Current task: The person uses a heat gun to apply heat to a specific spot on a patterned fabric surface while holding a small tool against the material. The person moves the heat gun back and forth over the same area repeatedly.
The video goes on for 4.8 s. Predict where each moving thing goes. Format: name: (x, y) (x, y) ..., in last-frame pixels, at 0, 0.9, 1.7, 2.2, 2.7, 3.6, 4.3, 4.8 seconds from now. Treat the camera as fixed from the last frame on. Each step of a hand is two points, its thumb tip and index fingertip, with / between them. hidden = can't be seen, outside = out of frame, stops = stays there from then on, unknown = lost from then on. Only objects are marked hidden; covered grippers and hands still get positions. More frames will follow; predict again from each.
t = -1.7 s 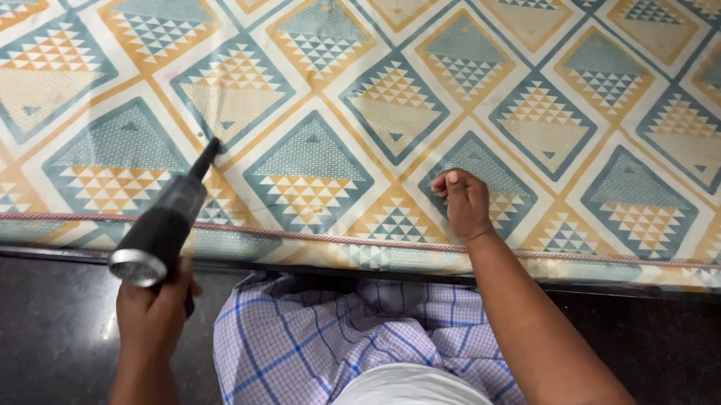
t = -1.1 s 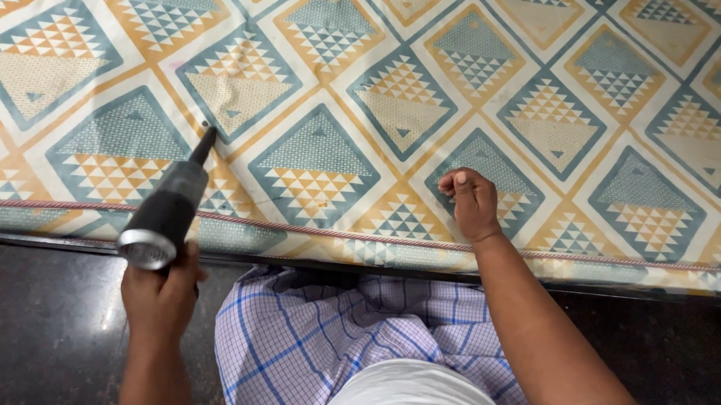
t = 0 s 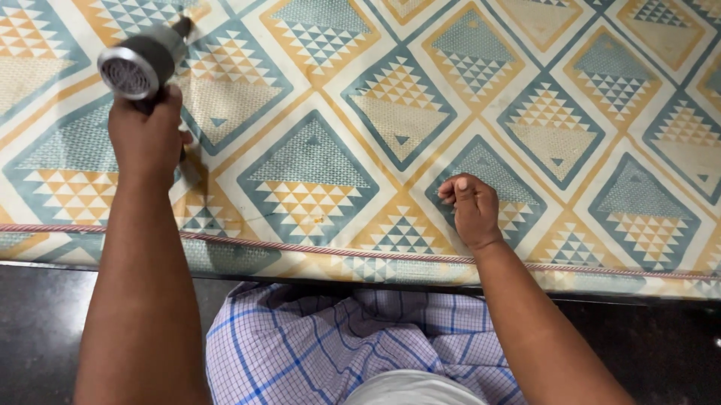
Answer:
black and silver handheld vacuum: (146, 58) (87, 284) (94, 57) (94, 33) (59, 208) (50, 157) (43, 47) (17, 122)
left hand: (174, 90)/(167, 89) (119, 324)/(118, 329) (124, 87)/(114, 83) (124, 65)/(108, 59) (96, 240)/(99, 249) (87, 189)/(79, 184) (78, 57)/(68, 46) (54, 160)/(51, 162)

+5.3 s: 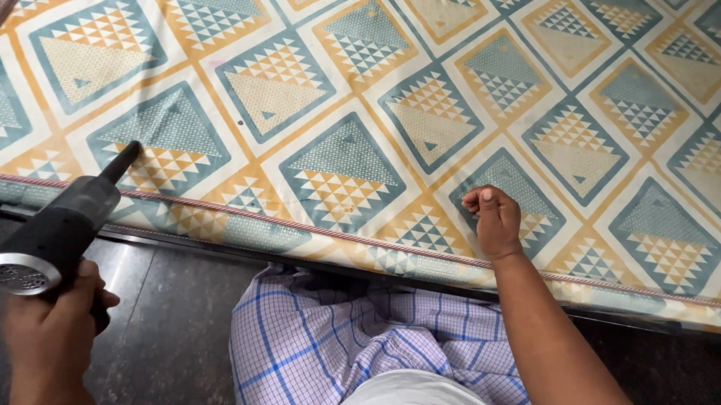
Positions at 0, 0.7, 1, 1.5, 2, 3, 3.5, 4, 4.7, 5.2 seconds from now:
black and silver handheld vacuum: (54, 234) (47, 129) (60, 150) (78, 178) (57, 96) (13, 204) (63, 231) (98, 149) (60, 125) outside
left hand: (90, 270)/(88, 271) (76, 153)/(74, 153) (91, 185)/(93, 186) (108, 214)/(91, 209) (93, 117)/(85, 115) (44, 231)/(38, 220) (95, 264)/(90, 260) (131, 183)/(99, 175) (93, 165)/(57, 162) (42, 217)/outside

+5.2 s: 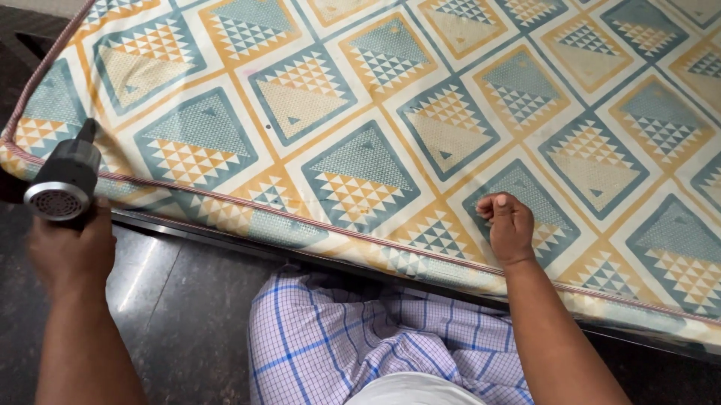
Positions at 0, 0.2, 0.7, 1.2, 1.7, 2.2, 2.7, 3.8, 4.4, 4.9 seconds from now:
black and silver handheld vacuum: (66, 174) (40, 183) (7, 136) (19, 67) (71, 73) (28, 47) (9, 109) (113, 58) (233, 80) (317, 117)
left hand: (103, 200)/(66, 197) (75, 202)/(53, 202) (48, 168)/(31, 164) (11, 114)/(33, 120) (41, 30)/(55, 37) (35, 50)/(50, 64) outside/(37, 135) (112, 62)/(140, 76) (244, 86)/(253, 96) (329, 126)/(330, 133)
right hand: (500, 196)/(481, 205) (501, 194)/(482, 203) (500, 198)/(481, 205) (507, 206)/(487, 212) (509, 207)/(490, 217) (513, 202)/(493, 210) (505, 205)/(487, 211) (498, 198)/(479, 208) (486, 197)/(469, 207) (482, 192)/(467, 204)

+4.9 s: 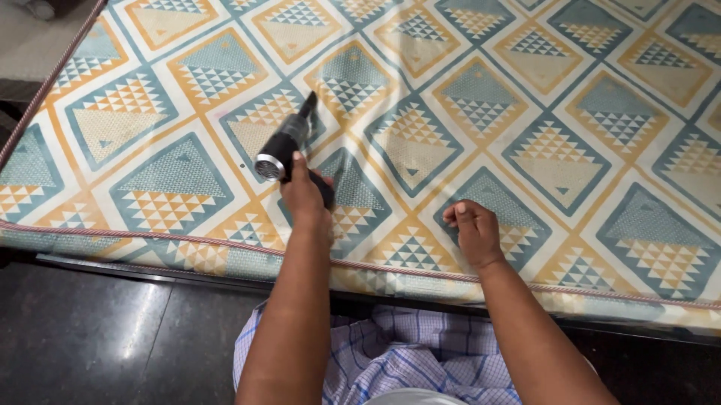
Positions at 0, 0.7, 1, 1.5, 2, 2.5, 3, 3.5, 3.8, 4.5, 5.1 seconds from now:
black and silver handheld vacuum: (284, 146) (347, 166) (356, 167) (352, 173) (363, 170) (458, 145) (420, 146) (341, 137) (404, 97) (396, 76) (383, 59)
left hand: (296, 154)/(300, 159) (367, 180)/(368, 186) (371, 193)/(374, 194) (375, 200)/(375, 200) (386, 206)/(376, 204) (378, 217)/(372, 203) (374, 196)/(361, 169) (379, 203)/(365, 174) (385, 199)/(375, 173) (405, 110)/(391, 105) (387, 97)/(383, 96)
right hand: (457, 204)/(446, 215) (440, 210)/(435, 216) (380, 231)/(385, 197) (374, 215)/(377, 191) (375, 208)/(385, 191) (451, 183)/(470, 173) (424, 181)/(442, 161) (356, 170)/(366, 147) (406, 132)/(411, 129) (407, 115)/(395, 111) (398, 118)/(403, 98)

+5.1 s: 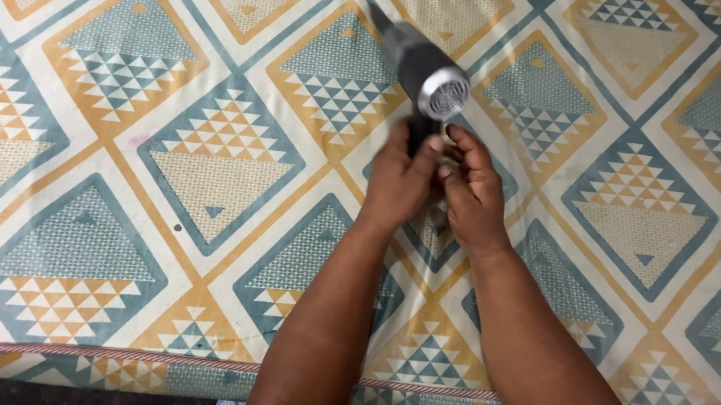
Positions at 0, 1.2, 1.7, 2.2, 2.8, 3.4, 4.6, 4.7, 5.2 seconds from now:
black and silver handheld vacuum: (426, 70) (238, 42) (249, 43) (307, 39) (360, 47) (341, 51) (542, 92) (514, 92) (455, 130)
left hand: (433, 137)/(419, 124) (274, 72)/(274, 69) (273, 73)/(288, 74) (304, 72)/(318, 77) (342, 85)/(349, 92) (368, 78)/(351, 76) (471, 213)/(456, 204) (473, 211)/(453, 207) (462, 226)/(446, 214)
right hand: (444, 164)/(449, 128) (436, 169)/(433, 160) (428, 172)/(425, 162) (426, 171)/(424, 163) (423, 173)/(421, 163) (421, 174)/(419, 164) (566, 132)/(520, 121) (533, 137)/(488, 126) (491, 174)/(456, 165)

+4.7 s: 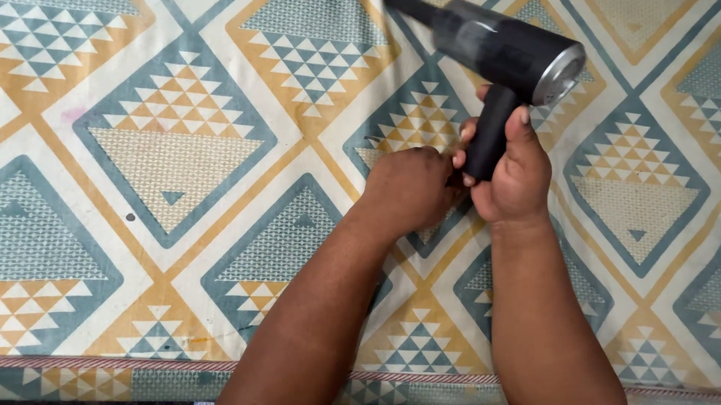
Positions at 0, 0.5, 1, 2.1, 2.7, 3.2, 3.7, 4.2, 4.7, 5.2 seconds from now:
black and silver handheld vacuum: (515, 58) (451, 99) (565, 55) (584, 74) (499, 108) (568, 67) (677, 68) (617, 56) (561, 73) (619, 55)
left hand: (463, 188)/(441, 184) (450, 204)/(434, 191) (456, 204)/(448, 183) (450, 199)/(441, 176) (443, 198)/(437, 175) (433, 197)/(427, 176) (430, 197)/(424, 176) (429, 197)/(425, 176) (433, 196)/(427, 175) (424, 196)/(418, 176)
right hand: (533, 110)/(483, 96) (490, 150)/(449, 139) (580, 100)/(539, 90) (586, 124)/(551, 102) (506, 158)/(494, 143) (543, 117)/(562, 98) (663, 101)/(638, 93) (624, 105)/(580, 88) (585, 125)/(534, 104) (628, 99)/(582, 87)

